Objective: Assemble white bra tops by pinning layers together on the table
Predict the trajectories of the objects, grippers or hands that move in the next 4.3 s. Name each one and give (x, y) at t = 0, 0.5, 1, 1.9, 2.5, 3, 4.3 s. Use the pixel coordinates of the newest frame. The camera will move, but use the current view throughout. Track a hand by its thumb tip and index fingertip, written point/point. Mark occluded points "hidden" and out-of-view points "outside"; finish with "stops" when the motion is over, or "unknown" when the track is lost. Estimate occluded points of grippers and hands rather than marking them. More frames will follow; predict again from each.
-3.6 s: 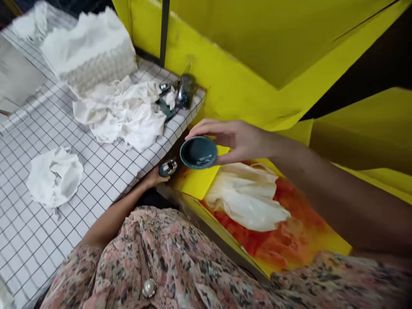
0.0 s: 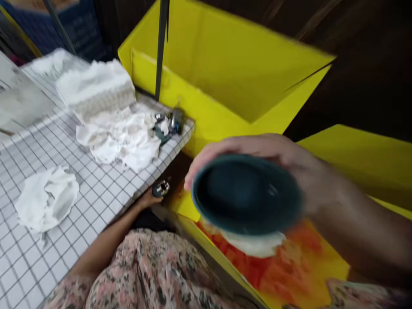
teal oval cap: (247, 195) (176, 185) (172, 193) (177, 197) stops
teal handheld device with metal top: hidden (162, 190) (164, 196) (170, 199) stops
right hand: (258, 231)/(200, 180) (178, 191)/(171, 180) (173, 199)/(170, 186) (177, 203)/(171, 191) (175, 199)/(177, 188) (176, 202)/(176, 191) (175, 202)/(176, 192)

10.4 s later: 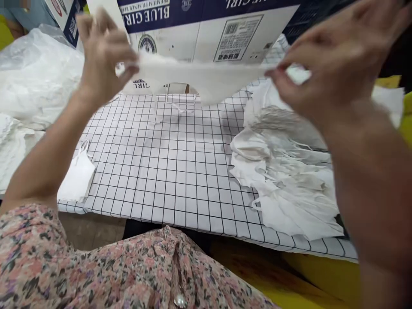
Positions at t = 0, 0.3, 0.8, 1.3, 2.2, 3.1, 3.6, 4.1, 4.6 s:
white bra top with straps: (200, 76) (181, 164) (181, 183) (180, 186) (183, 188) (185, 186) (181, 185) (176, 184) (180, 186)
left hand: (141, 72)/(134, 70) (143, 171)/(144, 177) (145, 193)/(149, 192) (143, 177)/(145, 166) (164, 146)/(162, 147) (174, 152)/(177, 153) (169, 147)/(169, 153) (169, 144)/(170, 152) (172, 170)/(172, 171)

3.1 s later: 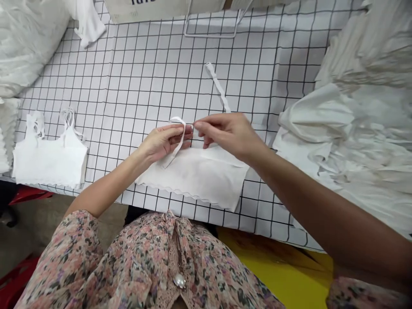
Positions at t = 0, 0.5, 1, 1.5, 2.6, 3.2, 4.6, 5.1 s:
white bra top with straps: (195, 176) (190, 176) (184, 175) (189, 176) (193, 171) (193, 176) (194, 172) (194, 170)
left hand: (185, 129)/(189, 130) (178, 121)/(177, 130) (178, 115)/(178, 126) (179, 154)/(179, 155) (169, 152)/(168, 147) (173, 157)/(172, 159) (169, 155)/(163, 154) (164, 152)/(159, 153)
right hand: (190, 126)/(191, 133) (164, 134)/(178, 134) (178, 177)/(186, 178) (182, 141)/(189, 144) (183, 141)/(186, 144) (175, 152)/(175, 159) (162, 110)/(171, 111) (188, 122)/(194, 120)

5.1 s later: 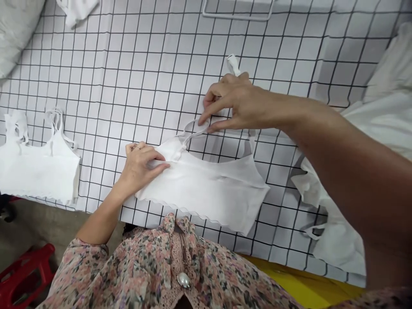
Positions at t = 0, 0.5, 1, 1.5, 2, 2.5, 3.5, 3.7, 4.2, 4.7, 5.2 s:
white bra top with straps: (203, 187) (202, 186) (201, 180) (200, 182) (201, 192) (188, 184) (216, 216) (204, 202) (194, 188) (201, 193) (190, 188)
left hand: (168, 164)/(162, 165) (161, 159)/(156, 152) (144, 190)/(146, 178) (132, 183)/(139, 175) (162, 198)/(163, 176) (203, 105)/(207, 95) (271, 150)/(254, 177) (246, 171)/(251, 188) (232, 205)/(223, 206) (242, 237)/(259, 233) (220, 160)/(224, 164)
right hand: (198, 129)/(204, 125) (173, 110)/(178, 95) (231, 220)/(237, 218) (241, 223)/(238, 229) (217, 224)/(240, 204) (227, 53)/(241, 60) (314, 256)/(303, 254) (304, 215)/(286, 209) (232, 180)/(245, 191) (244, 199)/(238, 198) (247, 199)/(246, 191)

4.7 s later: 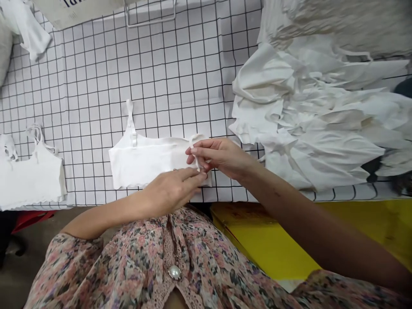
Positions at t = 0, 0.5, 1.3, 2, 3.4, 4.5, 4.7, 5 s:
white bra top with straps: (160, 160) (162, 166) (163, 163) (162, 164) (165, 158) (166, 166) stops
left hand: (195, 184)/(208, 178) (177, 135)/(182, 138) (180, 132)/(184, 136) (185, 133)/(188, 133) (166, 167)/(169, 161) (189, 121)/(181, 131) (185, 118)/(185, 138) (183, 147)/(185, 149)
right hand: (185, 153)/(189, 157) (192, 154)/(200, 152) (200, 135)/(195, 130) (194, 131)/(192, 137) (192, 124)/(192, 126) (173, 157)/(179, 157) (179, 138)/(186, 141) (184, 123)/(194, 129)

